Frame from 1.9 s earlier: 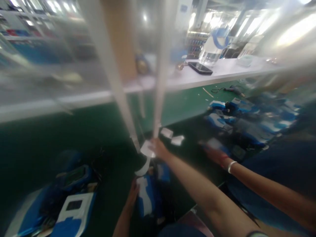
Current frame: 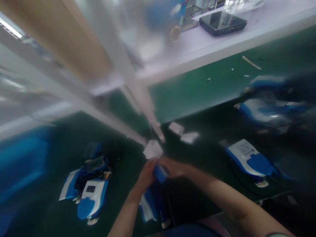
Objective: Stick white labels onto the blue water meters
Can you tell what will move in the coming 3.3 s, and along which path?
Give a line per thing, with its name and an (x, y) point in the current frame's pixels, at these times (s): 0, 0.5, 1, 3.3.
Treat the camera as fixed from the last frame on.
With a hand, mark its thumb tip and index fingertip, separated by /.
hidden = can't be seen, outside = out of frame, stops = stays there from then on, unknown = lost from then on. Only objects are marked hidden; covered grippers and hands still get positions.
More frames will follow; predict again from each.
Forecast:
small blue meter module: (160, 172) (169, 167) (166, 167) (165, 169)
small white label sheet: (176, 128) (176, 128) (173, 135) (137, 178)
left hand: (156, 172)/(159, 160) (169, 169)/(171, 157) (166, 160)/(153, 142) (137, 176)/(138, 171)
right hand: (168, 179)/(158, 166) (178, 141)/(179, 141) (177, 136)/(179, 140) (176, 159)/(178, 156)

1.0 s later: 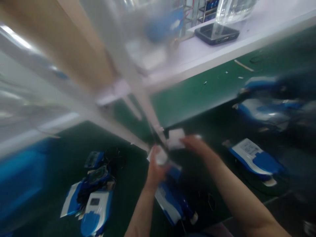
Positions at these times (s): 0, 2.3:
small white label sheet: (176, 139) (143, 186)
left hand: (171, 165)/(157, 147) (143, 184)/(143, 178)
right hand: (180, 140)/(183, 143) (181, 163)/(182, 160)

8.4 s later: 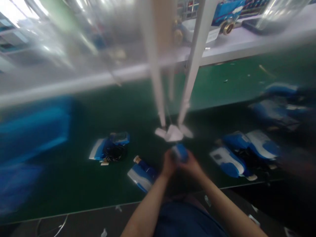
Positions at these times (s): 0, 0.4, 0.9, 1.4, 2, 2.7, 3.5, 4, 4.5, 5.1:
blue and white water meter: (143, 176) (141, 175) (138, 171) stops
small blue meter module: (180, 153) (184, 151) (166, 153) (161, 153) (150, 147) (148, 149) (148, 149) (150, 147) (157, 146) (158, 146)
short white label strip: (186, 132) (186, 132) (186, 132) (186, 132) (161, 144) (143, 165) (149, 178) (152, 173) (162, 178) (165, 179)
left hand: (180, 161)/(172, 151) (164, 175)/(161, 164) (143, 180)/(150, 180) (164, 166)/(167, 157) (156, 154)/(158, 148) (147, 167)/(149, 166) (140, 162)/(143, 165) (145, 165)/(148, 166) (159, 168)/(161, 166) (161, 170)/(164, 167)
right hand: (179, 162)/(185, 149) (193, 153)/(190, 151) (166, 160)/(172, 152) (178, 145)/(178, 145) (182, 142)/(174, 143) (147, 169)/(144, 165) (146, 165)/(145, 165) (151, 143)/(152, 144) (157, 142)/(157, 142) (158, 141)/(158, 142)

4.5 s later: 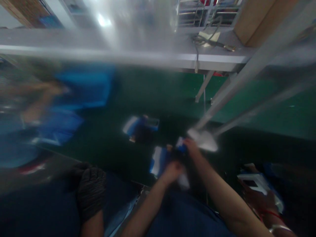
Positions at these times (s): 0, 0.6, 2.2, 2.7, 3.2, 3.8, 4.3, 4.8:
long white label strip: (207, 140) (207, 140) (207, 140) (207, 140) (207, 137) (204, 142) (194, 165) (184, 160)
short white label strip: (183, 180) (185, 181) (193, 167) (216, 139) (214, 161) stops
left hand: (183, 168)/(184, 167) (185, 171)/(187, 170) (172, 157)/(172, 157) (175, 158)/(172, 159) (174, 161)/(172, 162) (182, 159)/(180, 152) (186, 170)/(190, 159) (169, 179)/(170, 176)
right hand: (183, 142)/(182, 141) (184, 141)/(183, 141) (191, 162)/(187, 157) (204, 134)/(205, 134) (193, 139)/(194, 139) (208, 142)/(204, 142) (205, 117)/(201, 118) unknown

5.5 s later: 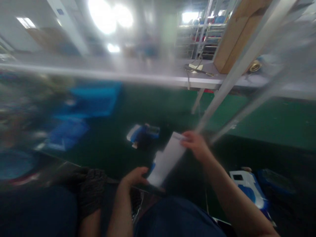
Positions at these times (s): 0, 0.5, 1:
long white label strip: (168, 159) (161, 180) (163, 173)
right hand: (181, 142)/(182, 137) (171, 161)/(163, 144) (170, 148)/(166, 136)

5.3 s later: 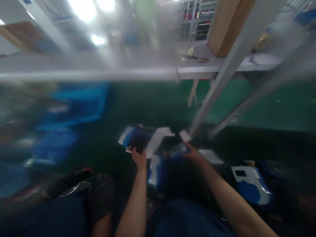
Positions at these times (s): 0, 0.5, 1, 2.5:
long white label strip: (157, 140) (157, 140) (157, 140) (176, 140)
small blue meter module: (178, 152) (183, 156) (181, 162) (182, 164)
right hand: (183, 155)/(183, 143) (190, 159)/(187, 164) (188, 160)/(187, 159) (185, 153)/(184, 150)

